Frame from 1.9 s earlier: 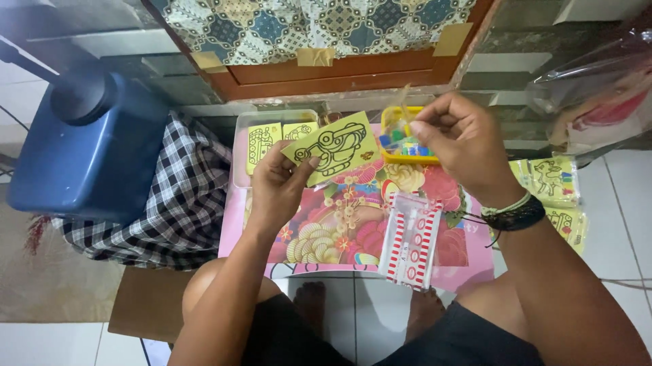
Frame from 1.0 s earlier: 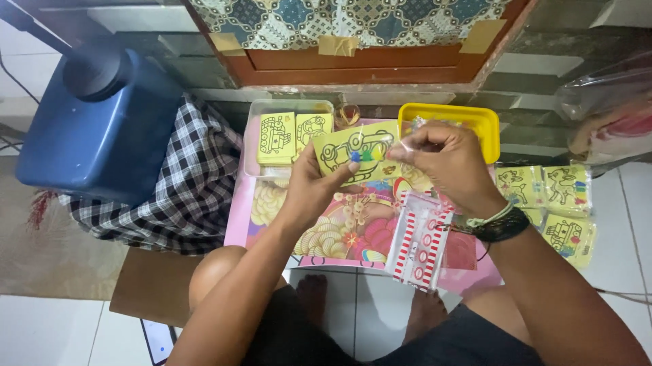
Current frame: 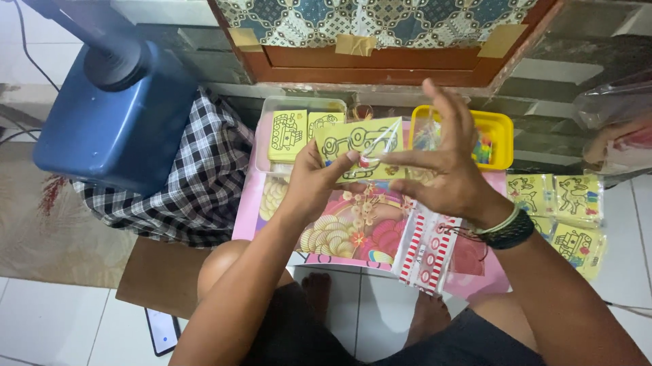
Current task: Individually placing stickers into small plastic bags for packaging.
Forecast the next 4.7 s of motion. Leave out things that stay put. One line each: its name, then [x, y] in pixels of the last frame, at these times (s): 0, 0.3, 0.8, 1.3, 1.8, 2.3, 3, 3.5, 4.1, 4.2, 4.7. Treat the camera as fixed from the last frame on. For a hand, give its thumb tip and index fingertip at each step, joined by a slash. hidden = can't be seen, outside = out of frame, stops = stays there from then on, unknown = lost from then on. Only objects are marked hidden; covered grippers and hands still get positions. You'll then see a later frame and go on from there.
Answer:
yellow car picture card in clear bag: [361, 149] [364, 148] [303, 110] [289, 104] [296, 108] [300, 114] [361, 149] [365, 163] stops
small multicolour packet: [361, 162] [342, 155] [312, 143] [281, 130] [285, 135] [290, 137] [358, 170] [354, 183] [359, 183] stops
wooden toothpick: hidden hidden hidden hidden hidden [426, 82] [408, 155] [418, 162] [390, 173] [389, 173] hidden
left hand: [353, 157]/[348, 145] [357, 159]/[354, 146] [298, 119]/[285, 112] [281, 113]/[271, 108] [288, 114]/[281, 108] [295, 125]/[285, 111] [352, 160]/[347, 149] [353, 170]/[354, 150] [360, 173]/[360, 157] [359, 172]/[359, 156] [361, 166]/[354, 154]
right hand: [389, 190]/[382, 161] [376, 194]/[369, 168] [408, 135]/[407, 141] [391, 97]/[393, 101] [365, 100]/[369, 92] [451, 80]/[461, 72] [424, 169]/[427, 161] [435, 169]/[432, 157] [405, 178]/[404, 171] [407, 175]/[406, 167] [401, 162]/[395, 161]

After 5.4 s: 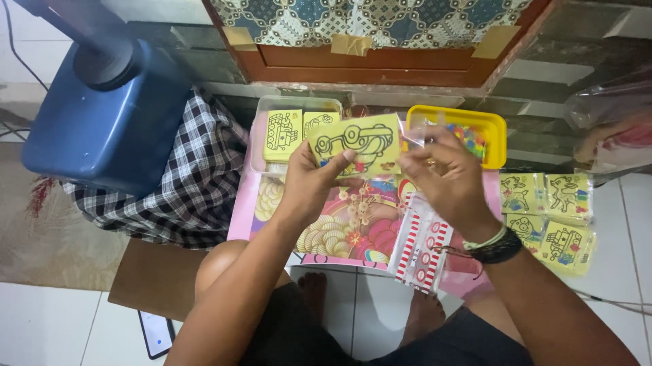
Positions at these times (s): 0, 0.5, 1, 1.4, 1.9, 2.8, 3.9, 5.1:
yellow car picture card in clear bag: [357, 146] [358, 140] [383, 188] [378, 188] [380, 184] [364, 185] [400, 179] [492, 240]
small multicolour packet: [348, 166] [354, 163] [394, 199] [387, 204] [388, 203] [369, 198] [381, 191] hidden
left hand: [349, 153]/[339, 145] [353, 146]/[339, 140] [370, 164]/[364, 149] [355, 158]/[348, 127] [369, 175]/[378, 161] [355, 173]/[360, 157] [340, 153]/[338, 149] [337, 160]/[338, 156]
right hand: [401, 162]/[400, 163] [391, 164]/[399, 147] [387, 170]/[386, 164] [398, 154]/[396, 156] [414, 144]/[407, 151] [394, 167]/[389, 160] [388, 165]/[395, 151] [486, 237]/[490, 236]

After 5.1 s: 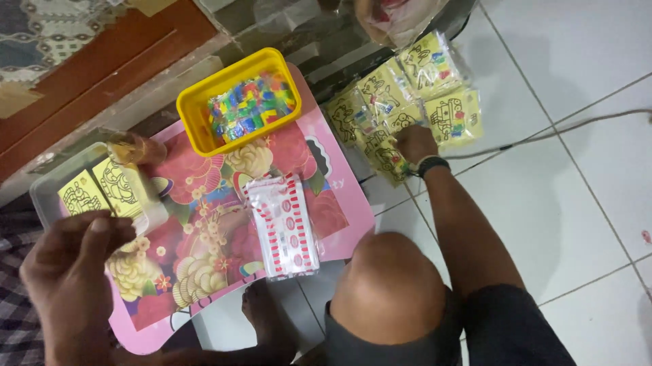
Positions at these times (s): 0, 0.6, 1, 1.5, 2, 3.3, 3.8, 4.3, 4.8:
yellow car picture card in clear bag: [387, 155] [387, 141] stops
small clear plastic bag: hidden hidden hidden hidden [279, 184] [127, 199] [99, 215] [109, 236] [152, 223]
left hand: [104, 229]/[103, 222] [93, 261]/[95, 253] [113, 237]/[113, 231] [152, 222]/[150, 215] [155, 263]/[155, 246] [166, 238]/[158, 224] [48, 225]/[41, 218] [77, 228]/[76, 211] [122, 245]/[99, 213]
right hand: [394, 145]/[399, 141] [386, 133]/[387, 131] [386, 139]/[387, 134] [352, 98]/[351, 91] [283, 184]/[273, 163] [118, 169]/[118, 169] [141, 230]/[126, 166] [124, 233]/[135, 232] [160, 167]/[158, 166]

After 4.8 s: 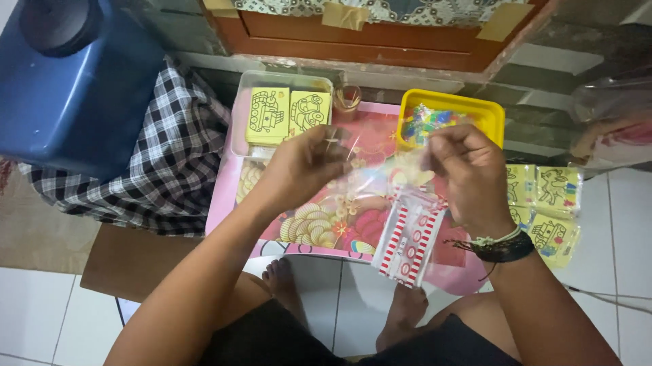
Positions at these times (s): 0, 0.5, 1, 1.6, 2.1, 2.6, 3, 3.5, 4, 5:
small clear plastic bag: [385, 173] [377, 202] [370, 201] [374, 169] [359, 197] [364, 212] [364, 208] [360, 209] [294, 204] [281, 200]
yellow tank picture card: [268, 113] [268, 113] [268, 113] [268, 113] [268, 113] [268, 113] [268, 113] [268, 113] [268, 113] [268, 99]
left hand: [352, 173]/[349, 138] [364, 206]/[377, 200] [361, 199]/[360, 189] [352, 167]/[356, 165] [365, 180]/[372, 180] [358, 197]/[394, 153] [358, 210]/[373, 192] [348, 211]/[353, 204] [284, 202]/[291, 202] [268, 196]/[271, 189]
right hand: [432, 141]/[431, 139] [386, 176]/[385, 172] [396, 174]/[389, 176] [433, 170]/[385, 194] [391, 184]/[391, 183] [388, 178]/[387, 181] [388, 184]/[381, 161] [379, 186]/[371, 166] [316, 140]/[311, 135] [295, 107]/[299, 105]

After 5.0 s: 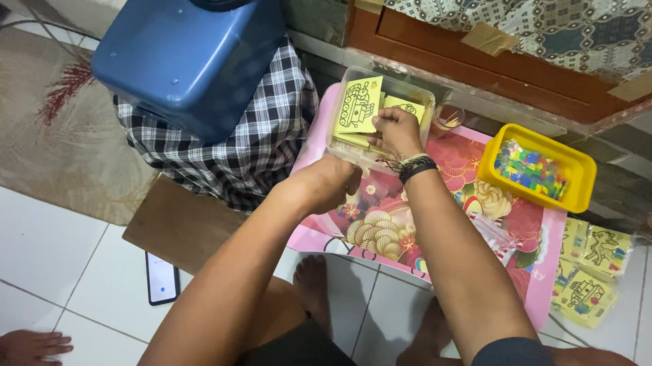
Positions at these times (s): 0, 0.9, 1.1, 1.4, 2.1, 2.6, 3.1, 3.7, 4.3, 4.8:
small clear plastic bag: [357, 208] [346, 215] [346, 215] [348, 217] [347, 218] [355, 210] [408, 223] [429, 237] [430, 242] [447, 241]
yellow tank picture card: [359, 105] [356, 103] [355, 102] [354, 102] [357, 106] [413, 106] [561, 186] [531, 213] [500, 226] [476, 241]
left hand: [343, 201]/[349, 195] [347, 201]/[352, 200] [348, 201]/[353, 200] [347, 205]/[352, 205] [350, 202]/[355, 201] [355, 190]/[362, 185] [407, 196]/[413, 195] [428, 222]/[433, 212] [429, 228]/[456, 188] [446, 236]/[468, 203]
right hand: [376, 118]/[378, 116] [367, 114]/[369, 106] [368, 114]/[368, 106] [365, 116]/[370, 102] [366, 109]/[364, 124] [428, 119]/[437, 111] [568, 196]/[585, 192] [545, 212]/[547, 222] [521, 218]/[521, 225] [484, 228]/[490, 220]

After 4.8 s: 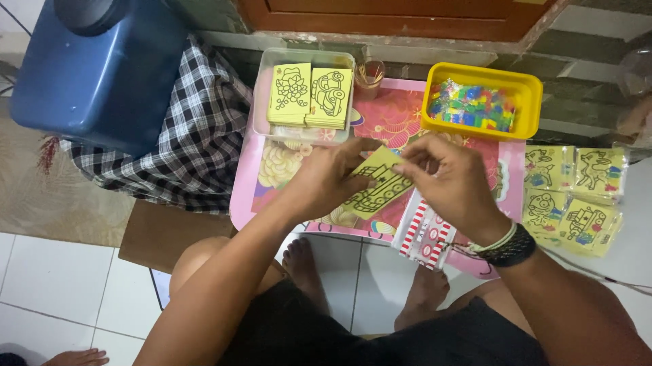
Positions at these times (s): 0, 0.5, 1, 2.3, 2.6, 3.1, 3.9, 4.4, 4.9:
small clear plastic bag: [367, 191] [363, 190] [363, 188] [356, 177] [351, 177] [359, 182] [368, 193] [368, 200] [365, 208]
yellow tank picture card: [375, 183] [363, 189] [364, 188] [355, 176] [350, 176] [358, 181] [366, 194] [366, 201] [363, 211]
small multicolour packet: hidden hidden hidden [483, 94] [486, 75] [401, 136] [394, 159] [386, 181] [379, 185]
left hand: [366, 186]/[379, 149] [366, 181]/[377, 139] [372, 183]/[387, 133] [353, 169]/[366, 142] [352, 167]/[366, 139] [361, 173]/[372, 151] [373, 184]/[379, 162] [368, 198]/[382, 163] [378, 198]/[372, 171]
right hand: [398, 171]/[400, 161] [390, 172]/[387, 163] [388, 179]/[393, 166] [493, 97]/[491, 88] [508, 82]/[506, 74] [416, 140]/[414, 128] [404, 163]/[399, 158] [398, 180]/[396, 180] [387, 191]/[382, 192]

